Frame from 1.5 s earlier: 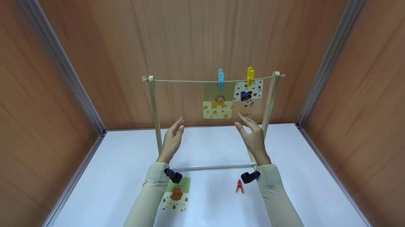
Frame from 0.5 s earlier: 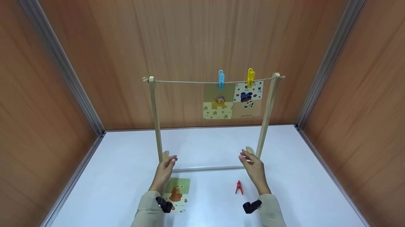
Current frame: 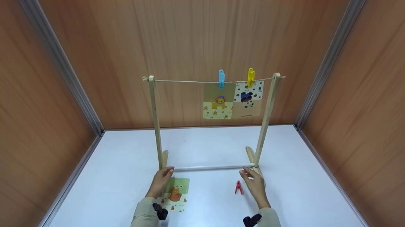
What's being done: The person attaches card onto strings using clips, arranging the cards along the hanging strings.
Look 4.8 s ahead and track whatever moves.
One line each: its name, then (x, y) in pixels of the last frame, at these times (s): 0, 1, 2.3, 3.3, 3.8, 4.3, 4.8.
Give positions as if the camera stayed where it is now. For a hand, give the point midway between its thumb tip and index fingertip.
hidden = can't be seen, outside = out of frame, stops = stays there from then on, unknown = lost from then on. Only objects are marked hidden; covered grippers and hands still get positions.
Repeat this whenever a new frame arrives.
left hand: (170, 169) (172, 181) stops
right hand: (239, 169) (236, 185) (234, 189) (234, 189) stops

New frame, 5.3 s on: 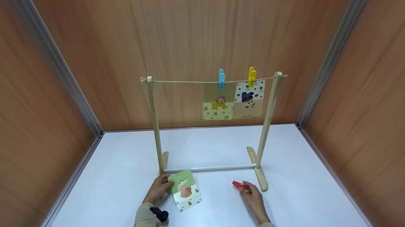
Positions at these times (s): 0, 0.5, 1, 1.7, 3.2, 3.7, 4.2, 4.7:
green and white bear card: (185, 190) (186, 188) (184, 185) (182, 166) (182, 138) (183, 130) (186, 125) (185, 117)
red clothespin: (239, 185) (238, 186) (236, 186) (231, 175) (218, 143) (214, 132) (208, 121) (205, 110)
left hand: (171, 180) (171, 179) (171, 174) (168, 156) (166, 128) (166, 120) (169, 114) (168, 106)
right hand: (238, 185) (239, 184) (236, 182) (230, 171) (217, 138) (213, 127) (208, 115) (206, 104)

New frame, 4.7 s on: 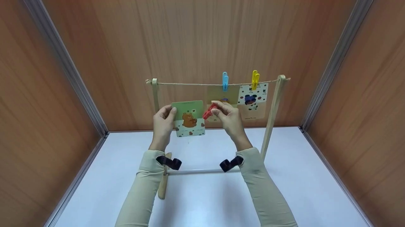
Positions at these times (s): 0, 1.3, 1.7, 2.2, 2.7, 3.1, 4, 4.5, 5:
green and white bear card: (189, 119) (189, 107) (190, 106) (188, 103) stops
red clothespin: (209, 112) (202, 85) (199, 82) (194, 79) (189, 79) stops
left hand: (172, 107) (173, 94) (173, 93) (172, 90) (172, 89) (172, 89) (171, 88) (172, 90) (170, 97)
right hand: (209, 106) (203, 79) (201, 76) (195, 73) (189, 72) (186, 75) (185, 75) (189, 77) (194, 89)

